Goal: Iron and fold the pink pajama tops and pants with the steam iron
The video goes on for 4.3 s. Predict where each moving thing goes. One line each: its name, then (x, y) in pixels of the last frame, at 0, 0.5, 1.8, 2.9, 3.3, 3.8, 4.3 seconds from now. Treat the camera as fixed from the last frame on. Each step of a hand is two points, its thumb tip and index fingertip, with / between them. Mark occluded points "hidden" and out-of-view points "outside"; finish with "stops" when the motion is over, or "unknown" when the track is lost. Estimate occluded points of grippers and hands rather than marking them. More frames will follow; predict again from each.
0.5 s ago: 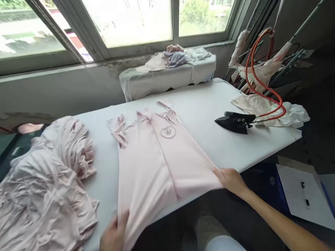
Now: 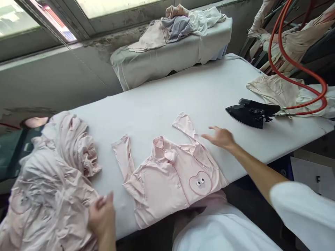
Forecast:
pink pajama top with heart patch: (175, 183) (175, 183) (171, 182) (166, 184) (170, 185) (172, 175) (173, 166)
right hand: (202, 139)/(207, 138) (194, 131)/(196, 131) (178, 144)/(173, 144) (141, 153)/(149, 146) (172, 141)/(176, 139) (200, 137)/(202, 139) (197, 134)/(200, 137)

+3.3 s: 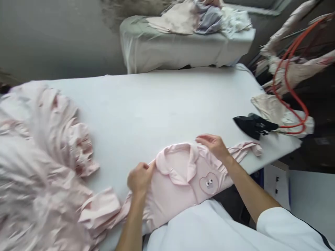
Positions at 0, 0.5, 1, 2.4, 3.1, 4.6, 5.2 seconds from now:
black steam iron: (253, 125) (253, 125) (253, 125) (253, 125) (253, 125) (191, 151) (188, 161)
pink pajama top with heart patch: (182, 185) (188, 176) (190, 167) (192, 176) (181, 181) (177, 174) (169, 175)
left hand: (155, 161)/(151, 169) (200, 140)/(196, 140) (198, 139)/(194, 141) (184, 135)/(192, 140) (191, 179)/(192, 183) (172, 142)/(167, 144) (159, 152)/(164, 152)
right hand: (196, 143)/(195, 140) (213, 140)/(215, 143) (212, 138)/(215, 141) (202, 156)/(210, 162) (198, 176)/(202, 178) (190, 144)/(196, 149) (178, 168)/(188, 166)

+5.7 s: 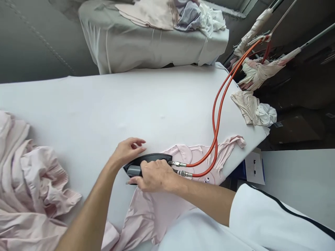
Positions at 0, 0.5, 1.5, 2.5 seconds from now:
black steam iron: (147, 165) (185, 177) (212, 147) (184, 141)
pink pajama top with heart patch: (170, 199) (176, 198) (185, 178) (182, 172)
left hand: (146, 146)/(146, 144) (157, 152)/(152, 157) (179, 143)/(179, 146) (158, 138)/(157, 142)
right hand: (125, 181)/(143, 172) (180, 186)/(189, 179) (213, 147)/(217, 151) (179, 149)/(187, 144)

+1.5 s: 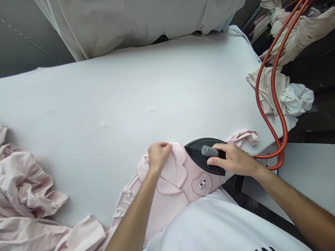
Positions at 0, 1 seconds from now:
black steam iron: (208, 154) (174, 143)
pink pajama top with heart patch: (170, 192) (166, 185)
left hand: (171, 145)/(171, 147) (143, 141)/(143, 145)
right hand: (207, 158)/(214, 160) (165, 156)/(179, 147)

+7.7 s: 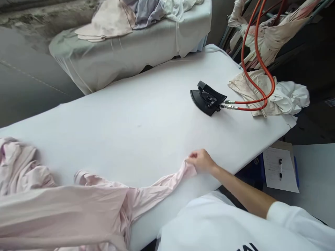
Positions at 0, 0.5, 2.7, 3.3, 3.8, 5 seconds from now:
black steam iron: (207, 99) (207, 99) (207, 99) (188, 145) (183, 148) (212, 107)
pink pajama top with heart patch: (99, 213) (107, 208) (141, 189) (144, 202) (126, 223) (143, 186)
right hand: (187, 156)/(191, 159) (170, 153)/(170, 153) (198, 135)/(193, 131) (184, 154)/(195, 147) (168, 162)/(183, 156) (213, 101)/(215, 94)

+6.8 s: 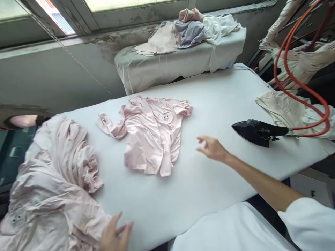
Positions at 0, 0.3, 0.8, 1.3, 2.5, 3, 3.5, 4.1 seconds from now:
pink pajama top with heart patch: (153, 134) (151, 133) (148, 141) (153, 153) (149, 147) (120, 40) (165, 154) (170, 161)
right hand: (195, 147)/(196, 141) (169, 171)/(172, 171) (167, 135)/(170, 134) (191, 161)/(195, 162) unknown

